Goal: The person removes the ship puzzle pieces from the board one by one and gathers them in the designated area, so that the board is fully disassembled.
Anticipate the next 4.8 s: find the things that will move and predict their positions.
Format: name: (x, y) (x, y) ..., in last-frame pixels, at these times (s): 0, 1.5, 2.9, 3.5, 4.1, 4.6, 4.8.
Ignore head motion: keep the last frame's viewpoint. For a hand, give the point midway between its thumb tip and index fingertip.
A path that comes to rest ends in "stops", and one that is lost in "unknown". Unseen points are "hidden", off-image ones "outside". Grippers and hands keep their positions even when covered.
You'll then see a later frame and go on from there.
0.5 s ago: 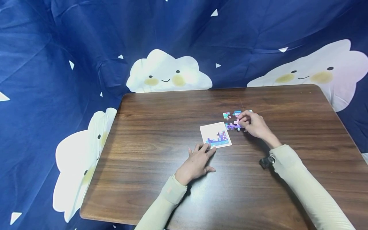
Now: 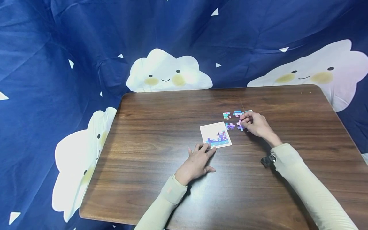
purple and pink edge puzzle piece: (222, 134) (222, 134) (221, 134) (222, 134) (224, 132) (241, 124) (246, 123)
right hand: (245, 121) (243, 119) (225, 134) (224, 135) (227, 132) (242, 125) (246, 124)

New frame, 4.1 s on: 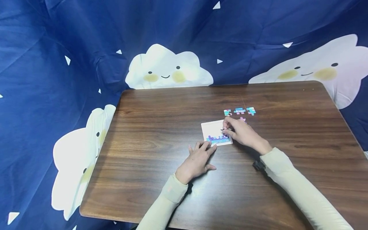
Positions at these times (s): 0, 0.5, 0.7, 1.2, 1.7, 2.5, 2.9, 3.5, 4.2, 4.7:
purple and pink edge puzzle piece: (225, 130) (243, 121) (248, 121) (254, 120) stops
right hand: (228, 130) (244, 123) (247, 122) (253, 121) (258, 118) (258, 119) (259, 118) (241, 119) (219, 134) (214, 136)

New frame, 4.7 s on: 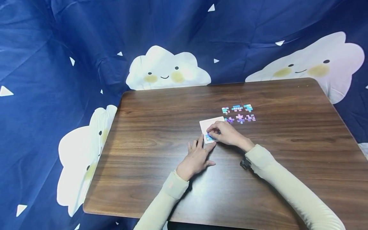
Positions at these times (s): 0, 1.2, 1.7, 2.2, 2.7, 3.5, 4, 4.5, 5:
blue and purple corner puzzle piece: (209, 137) (208, 137) (209, 136) (212, 132) (229, 125) (233, 130) stops
right hand: (213, 133) (212, 133) (212, 133) (216, 129) (232, 123) (238, 127) stops

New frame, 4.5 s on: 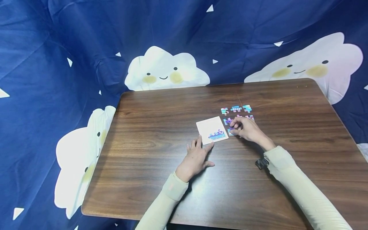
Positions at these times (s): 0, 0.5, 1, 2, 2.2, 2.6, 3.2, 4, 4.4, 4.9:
blue edge puzzle piece with portholes: (214, 136) (214, 136) (214, 136) (214, 136) (214, 136) (215, 136) (216, 136) (216, 136) (217, 135) (224, 127)
right hand: (236, 129) (234, 129) (232, 127) (218, 131) (217, 134) (216, 136) (217, 137) (218, 137) (220, 137) (226, 128)

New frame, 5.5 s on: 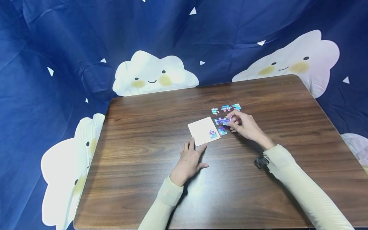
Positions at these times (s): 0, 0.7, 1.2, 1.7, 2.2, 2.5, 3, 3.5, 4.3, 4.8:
blue edge puzzle piece with portholes: (228, 121) (232, 127) stops
right hand: (231, 121) (238, 126) (238, 127) (238, 127) (233, 124) (227, 126) (218, 128) (215, 130) stops

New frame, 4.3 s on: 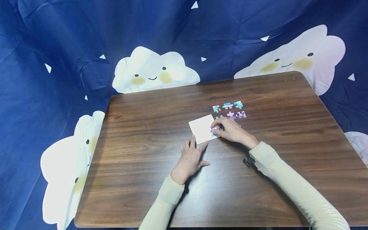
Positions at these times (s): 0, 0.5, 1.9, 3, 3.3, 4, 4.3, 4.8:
blue corner puzzle piece with purple ship tip: (214, 132) (215, 132) (218, 130) (244, 124) (246, 124) stops
right hand: (216, 130) (216, 130) (221, 127) (246, 120) (249, 120) stops

